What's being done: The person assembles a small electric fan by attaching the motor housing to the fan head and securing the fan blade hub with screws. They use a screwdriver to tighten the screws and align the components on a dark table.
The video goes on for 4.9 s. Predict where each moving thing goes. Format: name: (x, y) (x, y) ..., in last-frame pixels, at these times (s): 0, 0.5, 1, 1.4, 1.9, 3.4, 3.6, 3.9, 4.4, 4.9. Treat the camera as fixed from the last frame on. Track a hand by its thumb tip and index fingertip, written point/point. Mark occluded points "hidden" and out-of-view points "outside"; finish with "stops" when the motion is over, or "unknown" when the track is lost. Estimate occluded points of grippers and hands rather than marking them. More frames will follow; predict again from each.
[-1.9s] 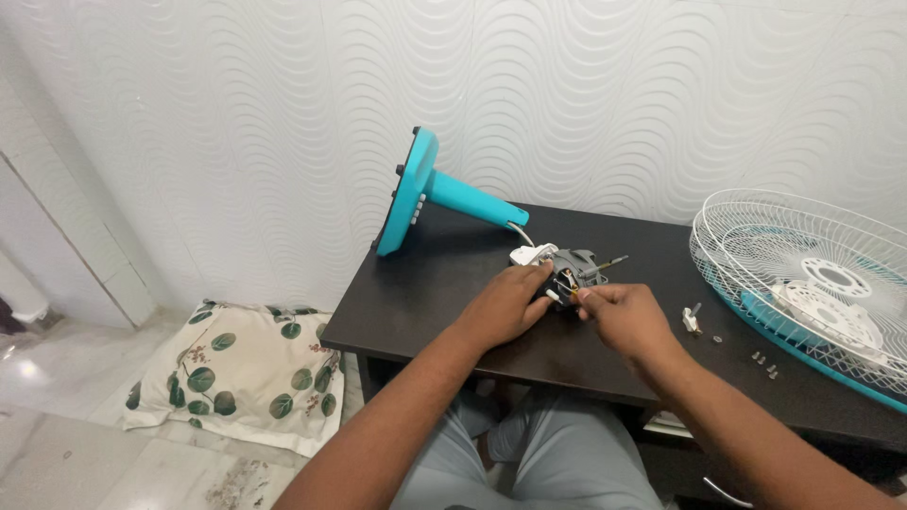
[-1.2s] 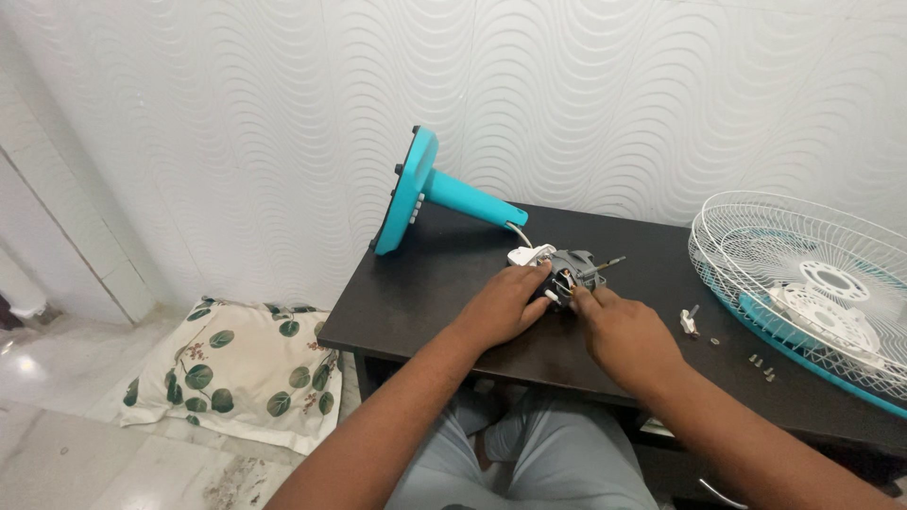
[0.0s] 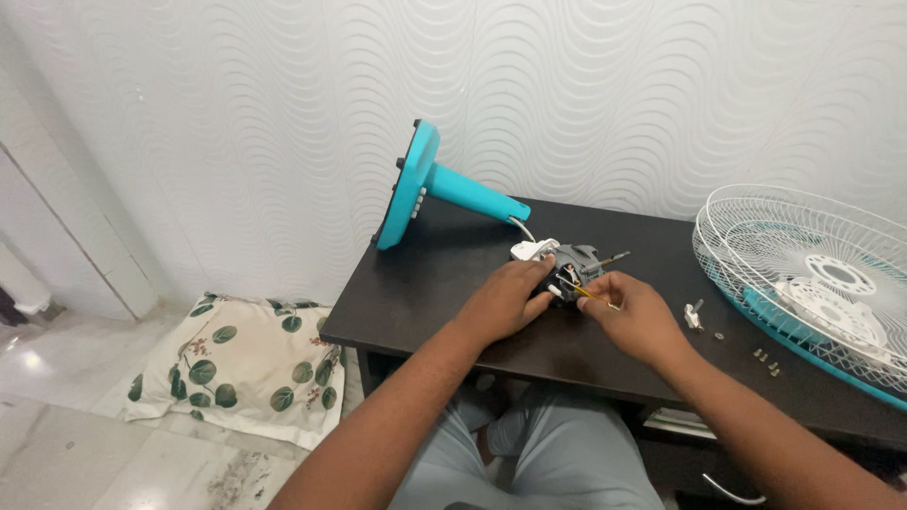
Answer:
yellow-handled screwdriver: (585, 293) (578, 288) (569, 286) (585, 296) (572, 287) (587, 336) stops
right hand: (586, 301)/(588, 294) (583, 292)/(577, 303) (576, 298)/(577, 288) (578, 303)/(583, 293) (581, 291)/(568, 299) (580, 337)/(586, 320) (581, 338)/(585, 323) (582, 339)/(586, 322) (582, 337)/(584, 322) (584, 339)/(597, 332)

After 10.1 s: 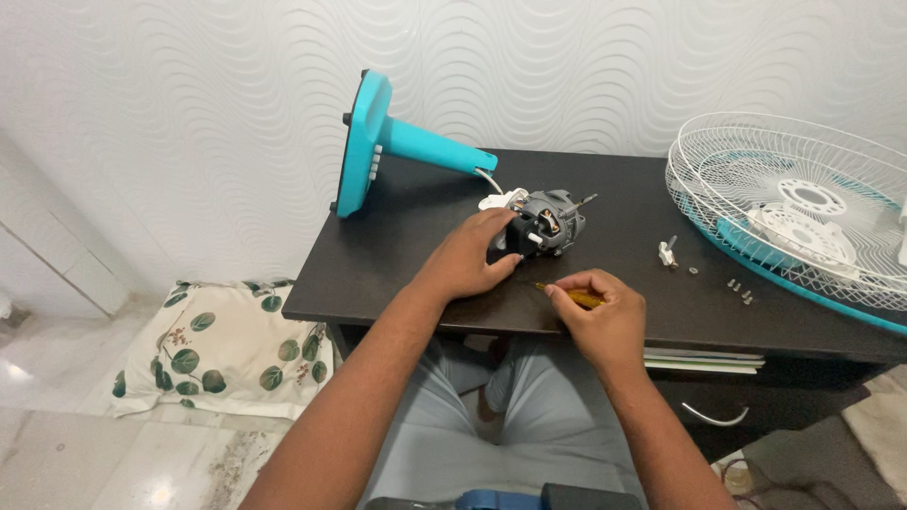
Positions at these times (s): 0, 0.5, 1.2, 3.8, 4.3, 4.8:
right hand: (553, 289)/(559, 287) (562, 281)/(565, 264) (561, 281)/(564, 269) stops

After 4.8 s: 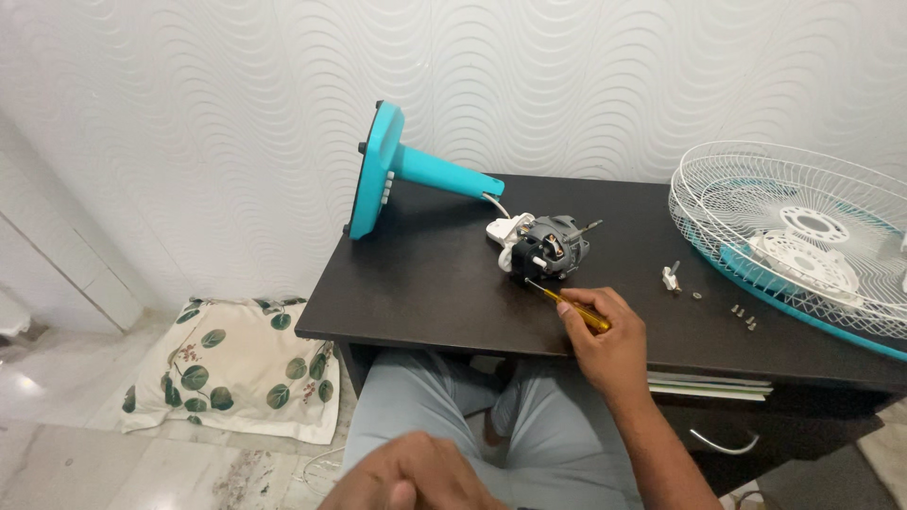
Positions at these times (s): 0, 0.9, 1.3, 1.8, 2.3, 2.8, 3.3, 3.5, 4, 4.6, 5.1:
yellow-handled screwdriver: (570, 306) (553, 304) (554, 298) (548, 299) (550, 293) (548, 298) (542, 296) (544, 297) (542, 296) (552, 302) (547, 296)
right hand: (564, 305)/(564, 295) (550, 309)/(555, 297) (556, 294)/(554, 304) (550, 310)/(559, 302) (553, 309)/(558, 296) (554, 295)/(547, 315) (546, 307)/(558, 308) (544, 301)/(556, 310) (548, 294)/(543, 314) (547, 307)/(557, 303) (548, 305)/(551, 300)

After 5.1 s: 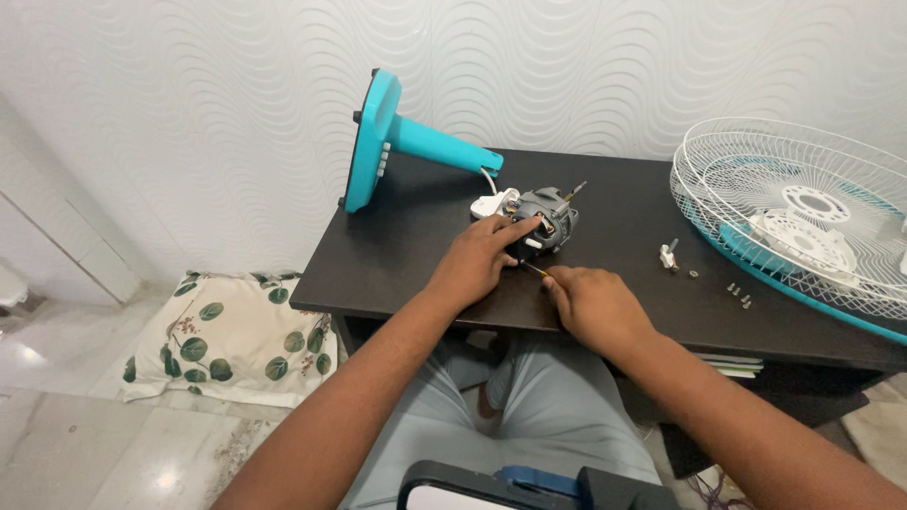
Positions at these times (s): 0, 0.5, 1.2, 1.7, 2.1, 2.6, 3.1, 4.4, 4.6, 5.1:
yellow-handled screwdriver: (546, 275) (544, 277) (545, 276) (573, 268) (578, 264) (583, 265) (579, 268) (569, 266) (567, 267) (580, 245)
left hand: (511, 261)/(537, 219) (510, 260)/(537, 219) (514, 260)/(537, 216) (521, 260)/(517, 203) (515, 253)/(503, 199) (503, 248)/(499, 199) (526, 265)/(516, 231) (515, 252)/(500, 213) stops
right hand: (546, 284)/(550, 279) (547, 279)/(556, 285) (552, 272)/(543, 294) (559, 276)/(553, 257) (565, 276)/(559, 258) (599, 267)/(569, 263) (575, 272)/(574, 261) (581, 275)/(569, 264) (579, 276)/(568, 264) (575, 268)/(561, 254)

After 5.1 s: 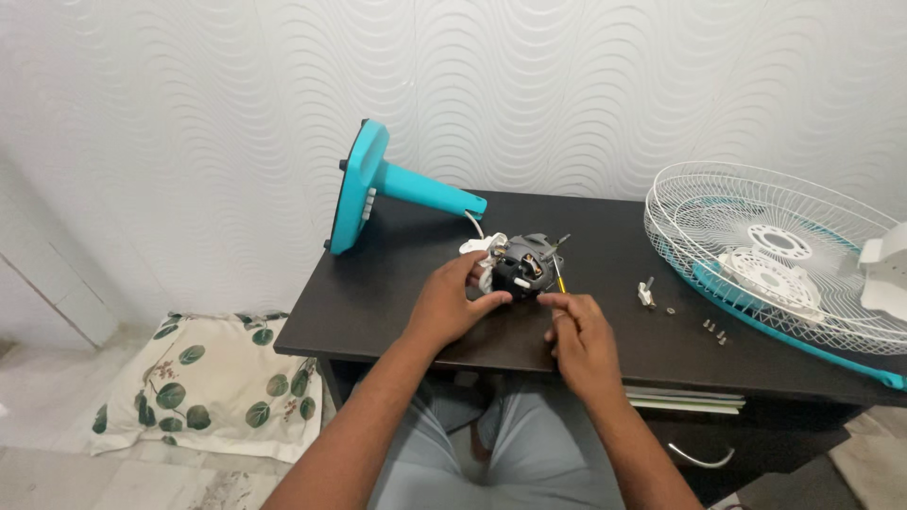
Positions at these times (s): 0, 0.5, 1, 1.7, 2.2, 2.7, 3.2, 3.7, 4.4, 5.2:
yellow-handled screwdriver: (561, 285) (549, 261) (540, 262) (542, 264) (540, 262) (549, 259) (588, 267) (554, 281) (542, 291) (531, 310)
left hand: (507, 299)/(486, 255) (511, 306)/(490, 259) (511, 307)/(485, 263) (510, 304)/(488, 263) (509, 303)/(489, 273) (509, 303)/(487, 277) (496, 294)/(480, 258) (490, 288)/(490, 247) (493, 288)/(491, 249) (485, 279)/(493, 248)
right hand: (557, 308)/(544, 294) (526, 293)/(532, 279) (522, 283)/(532, 286) (523, 283)/(532, 285) (520, 287)/(528, 284) (522, 293)/(532, 282) (571, 275)/(585, 242) (551, 284)/(558, 273) (540, 291)/(548, 286) (532, 309)/(539, 307)

